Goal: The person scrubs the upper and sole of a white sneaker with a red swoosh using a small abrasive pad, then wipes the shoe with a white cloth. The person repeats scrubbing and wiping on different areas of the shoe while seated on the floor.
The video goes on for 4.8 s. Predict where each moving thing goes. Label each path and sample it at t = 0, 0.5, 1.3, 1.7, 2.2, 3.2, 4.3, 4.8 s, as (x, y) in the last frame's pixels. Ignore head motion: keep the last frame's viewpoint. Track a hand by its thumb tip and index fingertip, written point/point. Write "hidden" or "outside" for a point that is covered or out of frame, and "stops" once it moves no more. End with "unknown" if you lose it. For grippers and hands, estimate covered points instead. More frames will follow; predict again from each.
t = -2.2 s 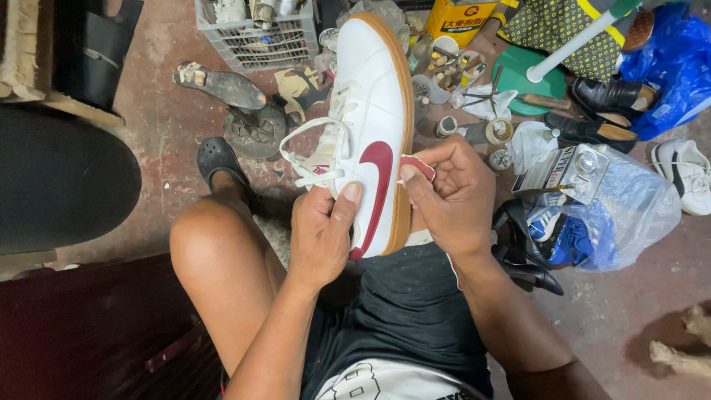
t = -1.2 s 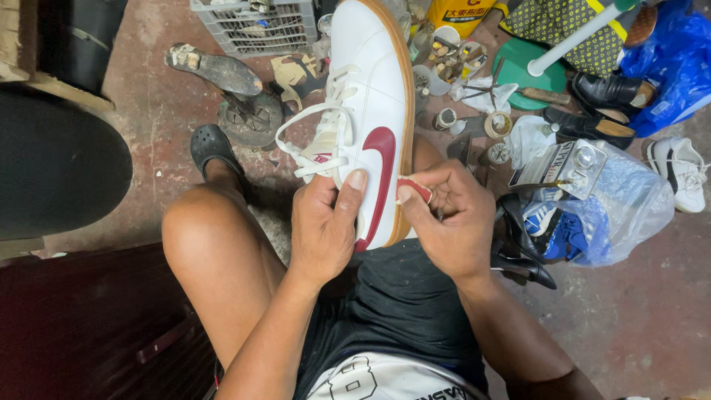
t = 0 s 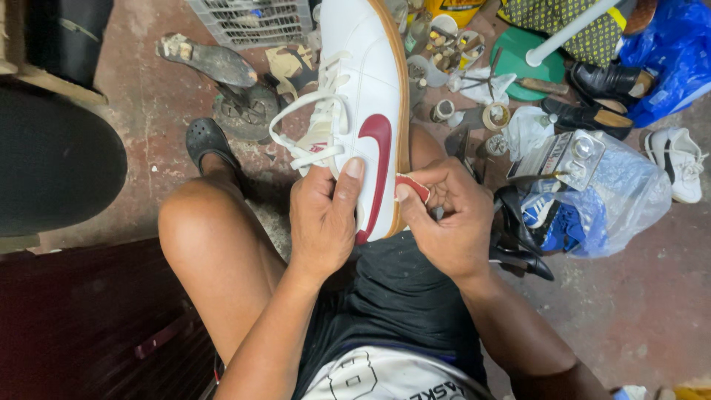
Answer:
white sneaker with red swoosh: (364, 114) (356, 115) (321, 142) (328, 149) (339, 161) (367, 175) (356, 222) (357, 228)
small red abrasive pad: (413, 188) (448, 163) (373, 233) (383, 225) (397, 214) (474, 134) hidden (456, 170)
left hand: (354, 164)/(362, 155) (331, 161)/(354, 149) (275, 173)/(304, 156) (276, 182)/(306, 160) (289, 188)/(316, 169) (329, 251)/(337, 221) (344, 308)/(337, 264) (316, 249)/(338, 225)
right hand: (401, 192)/(410, 186) (441, 161)/(445, 160) (373, 250)/(325, 237) (392, 216)/(345, 181) (392, 239)/(349, 205) (471, 142)/(469, 116) (431, 160)/(410, 149) (429, 178)/(419, 151)

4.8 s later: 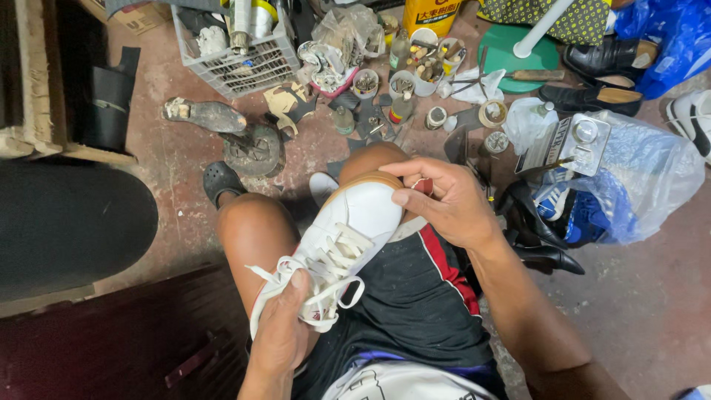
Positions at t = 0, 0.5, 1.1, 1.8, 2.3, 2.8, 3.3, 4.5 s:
white sneaker with red swoosh: (336, 251) (338, 253) (331, 277) (290, 284) (270, 287) (268, 283) (282, 280) (250, 272)
left hand: (296, 276)/(322, 250) (314, 278)/(331, 256) (358, 336)/(354, 292) (353, 327)/(340, 276) (332, 332)/(321, 289) (320, 334)/(312, 289) (325, 360)/(319, 321) (235, 258)/(253, 229)
right hand: (397, 197)/(385, 172) (388, 182)/(390, 179) (428, 227)/(409, 215) (403, 221)/(392, 208) (395, 223)/(382, 210) (381, 224)/(377, 219) (331, 259)/(322, 251) (329, 238)/(304, 225)

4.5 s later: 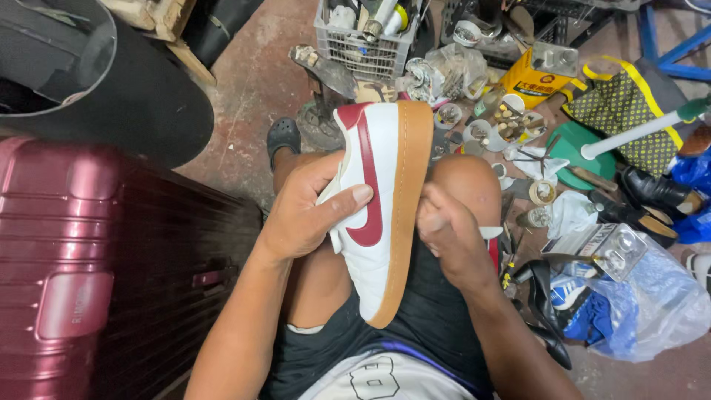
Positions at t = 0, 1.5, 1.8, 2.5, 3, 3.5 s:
white sneaker with red swoosh: (383, 209) (341, 168) (352, 161) (351, 184) (342, 184) (347, 172)
white cloth: hidden (465, 250) (465, 250) (450, 242) (426, 211) (414, 210)
left hand: (364, 193)/(380, 175) (321, 168)/(326, 154) (344, 174)/(348, 156) (350, 178)/(350, 176) (348, 174)/(340, 167) (411, 202)/(411, 203)
right hand: (433, 212)/(399, 194) (463, 279)/(462, 269) (471, 247)/(473, 244) (463, 237)/(465, 241) (427, 205)/(427, 203) (417, 205)/(417, 203)

